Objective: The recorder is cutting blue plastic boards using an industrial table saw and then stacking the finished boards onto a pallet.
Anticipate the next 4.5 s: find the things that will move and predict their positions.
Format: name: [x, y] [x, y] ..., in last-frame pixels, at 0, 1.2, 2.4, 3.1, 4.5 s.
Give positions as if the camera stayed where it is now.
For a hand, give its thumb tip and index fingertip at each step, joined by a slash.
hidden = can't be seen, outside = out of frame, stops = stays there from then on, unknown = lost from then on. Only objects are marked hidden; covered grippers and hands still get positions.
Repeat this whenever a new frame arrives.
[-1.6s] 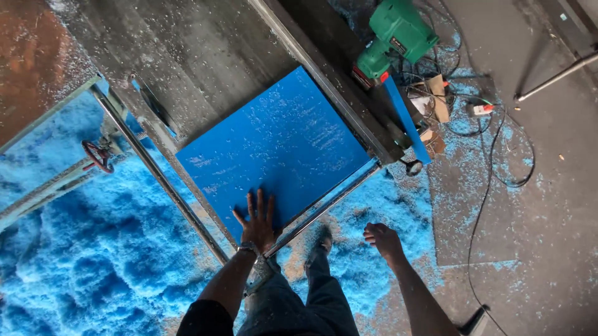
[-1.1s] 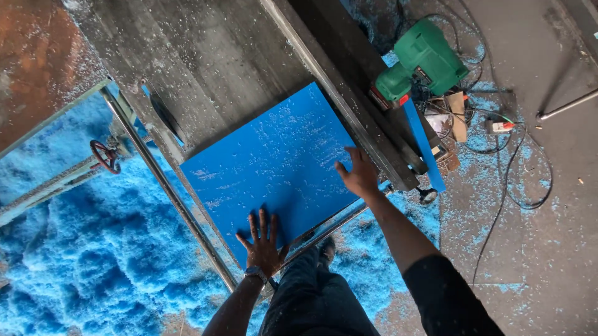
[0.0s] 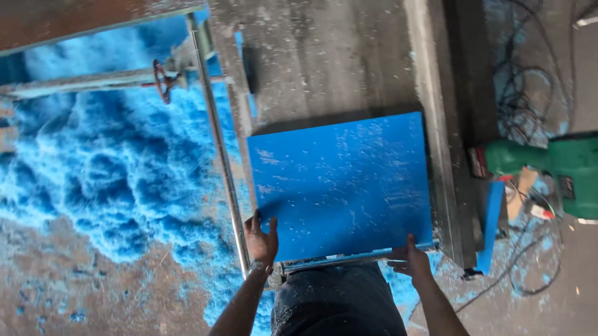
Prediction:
blue plastic board: [340, 187] [342, 173] [341, 164] [342, 158] [337, 147]
left hand: [275, 219]/[258, 211] [283, 208]/[254, 196] [348, 234]/[336, 188] [350, 227]/[337, 181] [347, 217]/[335, 172]
right hand: [411, 236]/[396, 253] [399, 222]/[407, 237] [367, 225]/[372, 192] [367, 220]/[373, 186] [364, 211]/[370, 177]

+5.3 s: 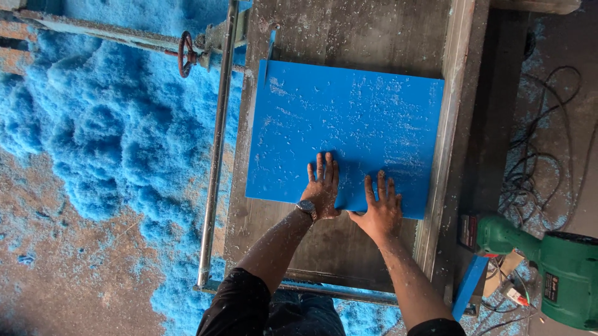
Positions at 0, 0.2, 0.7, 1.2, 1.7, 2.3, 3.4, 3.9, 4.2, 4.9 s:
blue plastic board: [344, 138] [339, 136] [340, 129] [344, 123] [346, 104] [338, 85] [347, 28] outside stops
left hand: [335, 211]/[334, 162] [334, 211]/[331, 161] [335, 204]/[331, 154] [334, 198]/[332, 145] [336, 183]/[333, 128] [336, 168]/[330, 112] [340, 103]/[337, 46] [353, 126]/[353, 114] unknown
right hand: [351, 210]/[367, 176] [350, 208]/[365, 174] [350, 202]/[365, 167] [349, 194]/[367, 160] [350, 179]/[367, 143] [350, 165]/[367, 126] [341, 200]/[357, 177] unknown

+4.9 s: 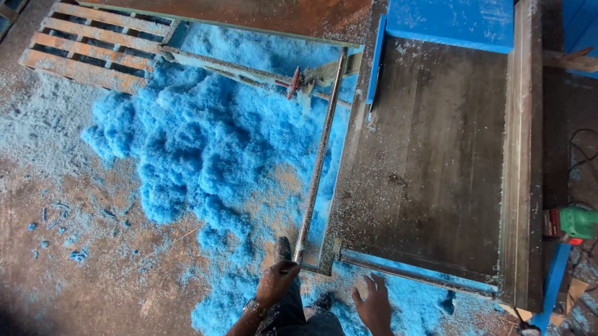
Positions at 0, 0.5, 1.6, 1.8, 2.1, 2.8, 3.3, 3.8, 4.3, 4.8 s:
blue plastic board: [450, 21] [450, 21] [450, 21] [450, 21] [450, 21] [450, 21] [450, 21] [444, 16] outside [261, 26]
narrow blue plastic strip: [377, 59] [377, 59] [365, 78] [330, 90] [283, 18] hidden hidden hidden hidden hidden
left hand: [297, 270]/[295, 269] [229, 213]/[231, 214] [220, 125]/[219, 134] [238, 108]/[235, 116] [266, 67]/[265, 67] [269, 0]/[272, 3] [370, 13]/[365, 22] [390, 12]/[376, 23] outside/[315, 3] outside
right hand: [353, 292]/[365, 280] [255, 243]/[262, 244] [364, 103]/[367, 107] [334, 87]/[340, 91] [300, 36]/[306, 51] [281, 95]/[285, 103] [297, 137]/[298, 141] [310, 123]/[311, 128] [326, 130]/[314, 134] [287, 86]/[288, 99]

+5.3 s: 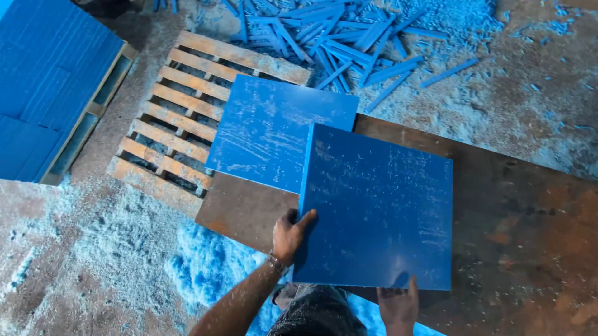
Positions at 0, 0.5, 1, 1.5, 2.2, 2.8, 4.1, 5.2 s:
blue plastic board: [377, 210] [319, 187] [311, 180] [329, 162] [315, 184] [304, 176] [270, 156] outside
small stack of blue plastic boards: [278, 131] [278, 131] [278, 131] [278, 131] [278, 131] hidden hidden [97, 44]
left hand: [313, 215]/[306, 224] [234, 185]/[238, 191] [221, 180]/[222, 190] [237, 157]/[237, 158] [239, 148]/[239, 151] [243, 134]/[239, 140] [199, 99]/[192, 113] [78, 18]/[98, 41]
right hand: [413, 280]/[400, 275] [376, 250]/[369, 246] [340, 230]/[342, 225] [348, 209]/[341, 208] [355, 242]/[345, 240] [329, 205]/[342, 212] [310, 154]/[312, 163] unknown

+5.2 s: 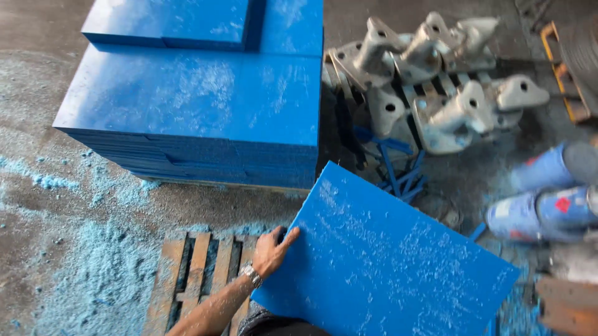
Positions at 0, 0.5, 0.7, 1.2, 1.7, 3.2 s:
blue plastic board: [383, 263] [388, 172] [382, 143] [347, 110] [294, 74] [259, 52]
small stack of blue plastic boards: [259, 301] [325, 180] [323, 134] [320, 70] [318, 30] hidden
left hand: [297, 232]/[286, 242] [318, 162]/[313, 187] [321, 142]/[319, 171] [300, 131]/[312, 153] [278, 114]/[297, 117] [283, 75]/[297, 90]

